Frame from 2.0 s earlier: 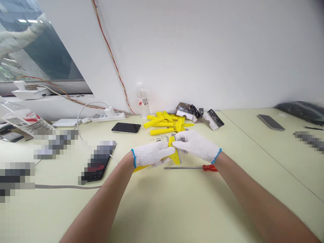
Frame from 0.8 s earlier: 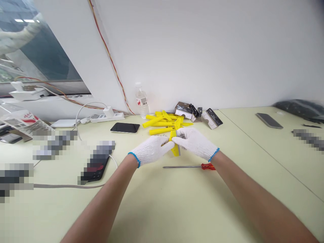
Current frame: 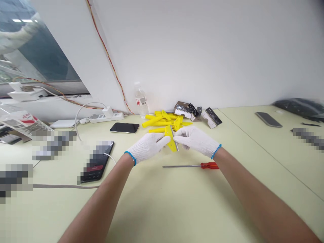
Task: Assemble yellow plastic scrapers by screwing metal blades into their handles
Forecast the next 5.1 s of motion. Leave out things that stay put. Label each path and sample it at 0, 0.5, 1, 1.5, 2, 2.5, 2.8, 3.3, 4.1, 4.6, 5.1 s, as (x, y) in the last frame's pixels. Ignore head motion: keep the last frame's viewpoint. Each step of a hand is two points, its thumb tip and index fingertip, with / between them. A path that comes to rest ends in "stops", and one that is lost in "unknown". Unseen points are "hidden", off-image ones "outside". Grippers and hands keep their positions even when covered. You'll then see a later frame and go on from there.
yellow plastic scraper with metal blade: (170, 139) (170, 138) (170, 137) (170, 137) (171, 140) (172, 140) (168, 136) (168, 135) (167, 132) (167, 131) (152, 128)
left hand: (169, 137)/(161, 149) (170, 136)/(161, 148) (170, 137)/(160, 147) (169, 139)/(159, 146) (172, 143)/(165, 147) (172, 143)/(166, 153) (168, 137)/(161, 150) (167, 135)/(159, 148) (166, 134)/(159, 145) (166, 133)/(158, 142) (152, 129)/(145, 138)
right hand: (176, 136)/(177, 146) (176, 136)/(177, 147) (174, 137)/(180, 144) (175, 138)/(176, 141) (175, 135)/(176, 137) (176, 132)/(175, 140) (173, 145)/(182, 149) (173, 144)/(180, 147) (171, 142)/(178, 145) (170, 141)/(176, 145) (182, 141)/(182, 144)

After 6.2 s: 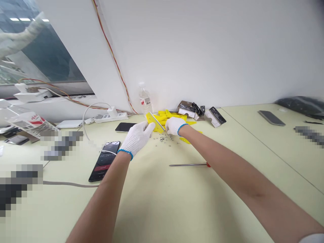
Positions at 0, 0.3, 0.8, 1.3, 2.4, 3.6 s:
yellow plastic scraper with metal blade: (154, 124) (154, 124) (158, 127) (167, 133) (171, 136) (166, 131)
left hand: (154, 125)/(148, 135) (154, 125)/(148, 135) (159, 129)/(152, 138) (169, 135)/(161, 142) (171, 136)/(164, 144) (167, 133)/(166, 124)
right hand: (167, 132)/(167, 128) (171, 132)/(168, 131) (172, 125)/(173, 129) (170, 130)/(172, 133) (171, 130)/(179, 133) (172, 140)/(178, 143)

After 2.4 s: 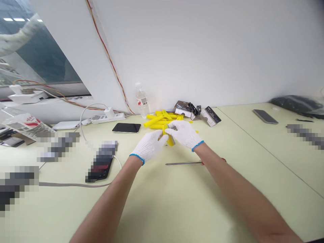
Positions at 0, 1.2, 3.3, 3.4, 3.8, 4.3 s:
yellow plastic scraper with metal blade: (167, 136) (162, 130) hidden (154, 130) (157, 131) (158, 131)
left hand: (167, 136)/(160, 143) (163, 133)/(162, 124) unknown
right hand: (167, 130)/(175, 133) (168, 139)/(174, 142) (172, 134)/(174, 137) (171, 132)/(173, 136) (170, 132)/(171, 136) (169, 131)/(172, 133)

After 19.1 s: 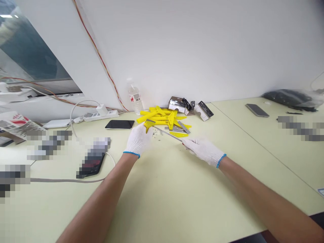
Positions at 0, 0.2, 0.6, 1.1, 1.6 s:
red-handled screwdriver: (177, 138) (178, 138) (183, 131) (182, 148) (182, 148)
right hand: (181, 141)/(191, 150) (181, 140)/(187, 150) (189, 136)/(193, 145) (189, 148)/(189, 148) (190, 149)/(189, 149)

